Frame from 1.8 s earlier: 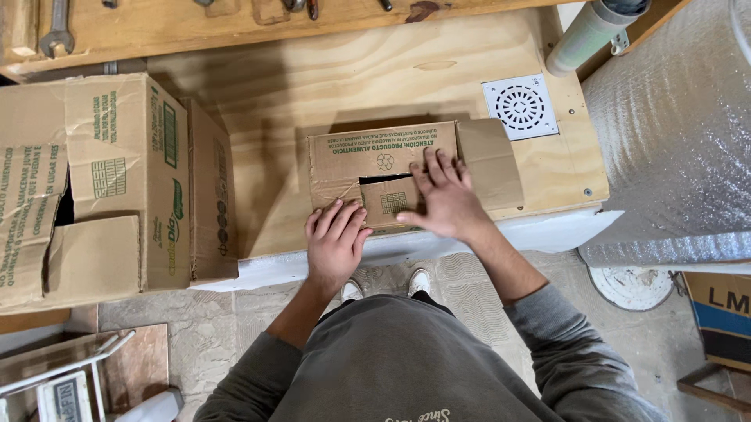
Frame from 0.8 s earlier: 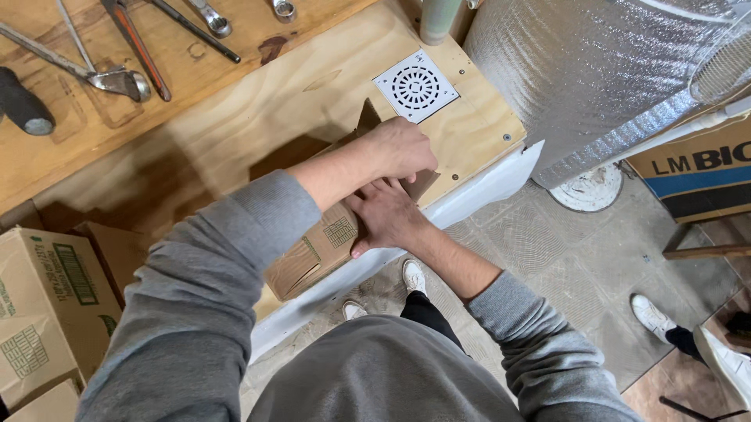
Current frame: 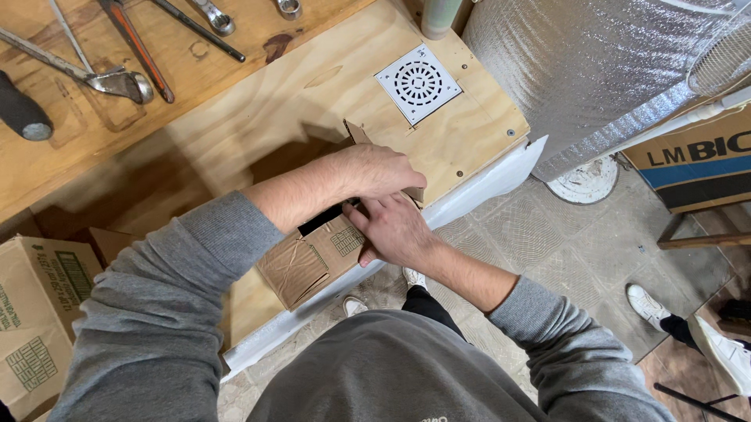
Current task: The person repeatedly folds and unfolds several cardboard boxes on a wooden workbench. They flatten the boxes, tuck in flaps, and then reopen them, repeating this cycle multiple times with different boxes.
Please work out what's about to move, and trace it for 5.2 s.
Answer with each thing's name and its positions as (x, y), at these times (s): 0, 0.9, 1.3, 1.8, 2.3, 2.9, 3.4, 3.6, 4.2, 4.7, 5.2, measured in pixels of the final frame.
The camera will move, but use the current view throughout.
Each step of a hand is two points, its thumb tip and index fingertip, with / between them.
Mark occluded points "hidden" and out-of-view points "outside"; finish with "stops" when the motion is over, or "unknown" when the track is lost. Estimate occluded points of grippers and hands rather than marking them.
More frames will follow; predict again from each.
small Natura cardboard box: (334, 223) (333, 227) (326, 218) (324, 203) (332, 196) (89, 276) outside outside outside stops
left hand: (395, 182)/(408, 184) (390, 191)/(392, 198) (365, 192)/(354, 198) (340, 204)/(328, 182) (307, 272)/(262, 252) outside outside outside (218, 339)/(208, 335) (300, 245)/(253, 231) (298, 246)/(260, 232)
right hand: (364, 266)/(348, 208) (354, 275)/(351, 220) (352, 277)/(348, 213) (345, 257)/(342, 199) (386, 241)/(382, 189) (216, 274)/(165, 207) outside outside (213, 237)/(183, 227) (352, 206)/(355, 174) (355, 208)/(357, 169)

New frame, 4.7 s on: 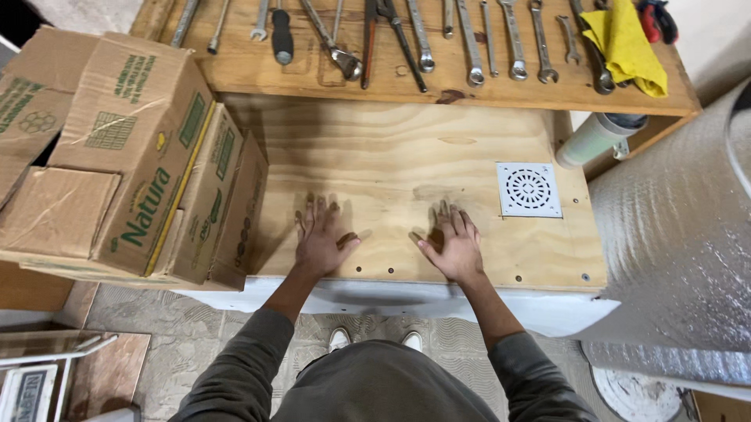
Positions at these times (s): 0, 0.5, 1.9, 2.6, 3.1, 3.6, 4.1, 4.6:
small Natura cardboard box: (100, 152) (100, 152) (100, 152) (100, 152) (100, 152) (112, 146) (116, 139) (279, 162)
left hand: (362, 243)/(338, 209) (358, 244)/(340, 215) (360, 244)/(341, 217) (356, 249)/(346, 230) (186, 195)/(177, 162) (68, 163)/(20, 103) (60, 149)/(2, 95) (220, 210)/(198, 111)

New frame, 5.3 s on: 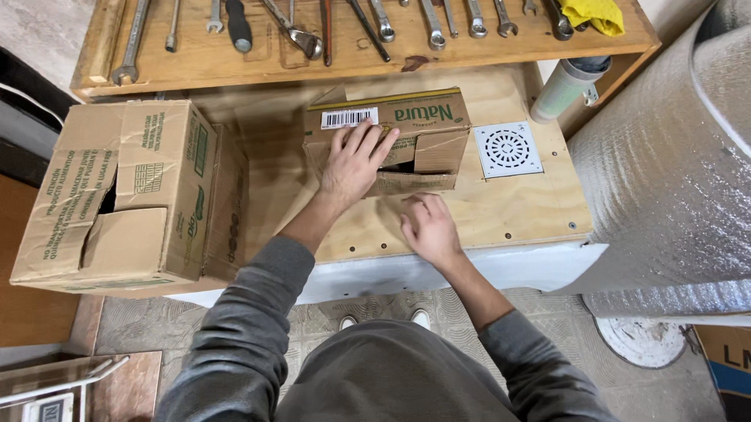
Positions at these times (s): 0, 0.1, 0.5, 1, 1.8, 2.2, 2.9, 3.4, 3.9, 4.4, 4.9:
small Natura cardboard box: (387, 138) (390, 137) (384, 141) (382, 148) (385, 157) (394, 165) (391, 164) (397, 179) (390, 161) (386, 170) (384, 164)
left hand: (372, 155)/(400, 129) (379, 149)/(405, 128) (382, 151)/(400, 135) (364, 175)/(391, 138) (370, 186)/(391, 134) (375, 203)/(390, 165) (334, 146)/(304, 135) (340, 165)/(323, 163) (335, 221)/(295, 172) (287, 191)/(285, 178) (295, 167)/(297, 165)
right hand: (403, 220)/(407, 208) (388, 209)/(391, 200) (377, 193)/(377, 174) (384, 198)/(379, 193) (386, 213)/(381, 205) (388, 234)/(383, 228) (450, 153)/(459, 135) (448, 151)/(465, 145) (440, 210)/(481, 167) (478, 184)/(485, 167) (471, 156)/(470, 157)

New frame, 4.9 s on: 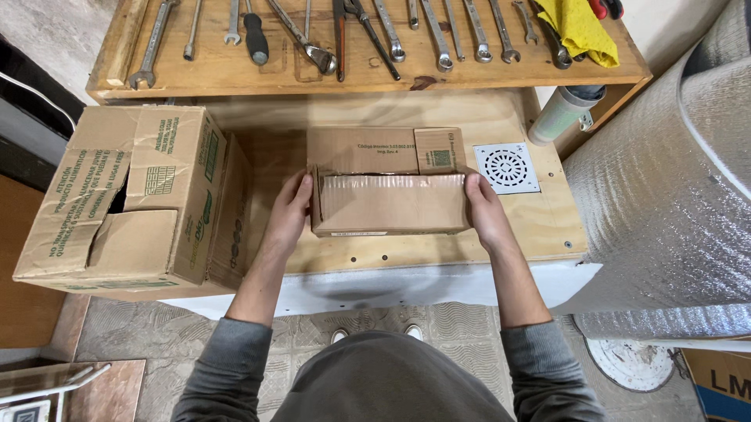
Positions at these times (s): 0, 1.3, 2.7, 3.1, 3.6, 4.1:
small Natura cardboard box: (390, 182) (394, 179) (412, 188) (417, 198) (414, 200) (410, 203)
left hand: (304, 180)/(305, 178) (395, 202)/(418, 186) (431, 239)/(426, 204) (383, 225)/(372, 200) (384, 230)/(372, 206) (329, 228)/(313, 219)
right hand: (474, 178)/(473, 178) (380, 252)/(378, 234) (348, 267)/(347, 248) (404, 239)/(409, 228) (414, 236)/(428, 210) (477, 230)/(508, 217)

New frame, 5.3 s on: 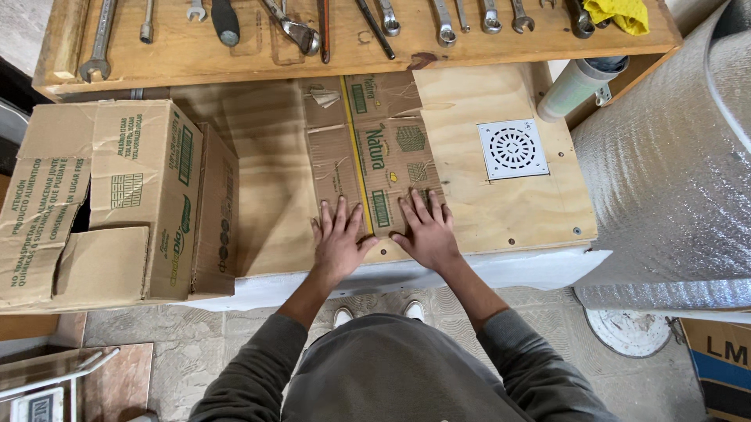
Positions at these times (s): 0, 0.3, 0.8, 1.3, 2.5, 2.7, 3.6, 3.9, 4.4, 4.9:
small Natura cardboard box: (373, 152) (375, 145) (375, 140) (375, 86) stops
CadaDia cardboard box with green print: (100, 203) (100, 203) (100, 203) (100, 203) (118, 193) (112, 197) (400, 151) (402, 141) (389, 144) (393, 153)
left hand: (378, 238)/(360, 205) (374, 223)/(362, 195) (376, 209)/(361, 185) (370, 241)/(367, 239) (73, 202)/outside (92, 216)/outside (387, 161)/(432, 139) (404, 153)/(430, 138) (387, 164)/(412, 138) (373, 200)/(392, 149)
right hand: (397, 236)/(403, 205) (394, 221)/(401, 192) (392, 209)/(399, 182) (387, 239)/(393, 224) (388, 241)/(392, 228) (389, 241)/(392, 228) (390, 253)/(394, 241) (395, 213)/(397, 198) (396, 197)/(392, 188) (393, 229)/(389, 218)

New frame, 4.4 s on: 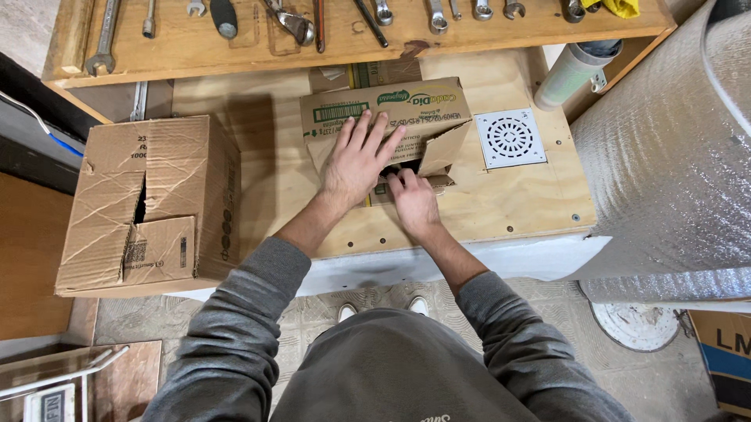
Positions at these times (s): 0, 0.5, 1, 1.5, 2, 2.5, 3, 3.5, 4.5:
CadaDia cardboard box with green print: (385, 135) (389, 144) (393, 140) (391, 144) (397, 166) (393, 161) (395, 161) (394, 151) (386, 127)
left hand: (382, 152)/(405, 125) (370, 188)/(387, 138) (361, 145)/(344, 119) (333, 132)/(305, 126) (328, 190)/(290, 143) (337, 221)/(294, 168) (351, 159)/(302, 130) (342, 177)/(290, 137) (379, 174)/(403, 157)
right hand: (393, 187)/(389, 178) (392, 219)/(387, 208) (417, 190)/(413, 182) (449, 117)/(470, 109) (512, 148)/(502, 136) (488, 161)/(488, 152) (450, 140)/(478, 129) (473, 151)/(499, 136) (381, 221)/(386, 204)

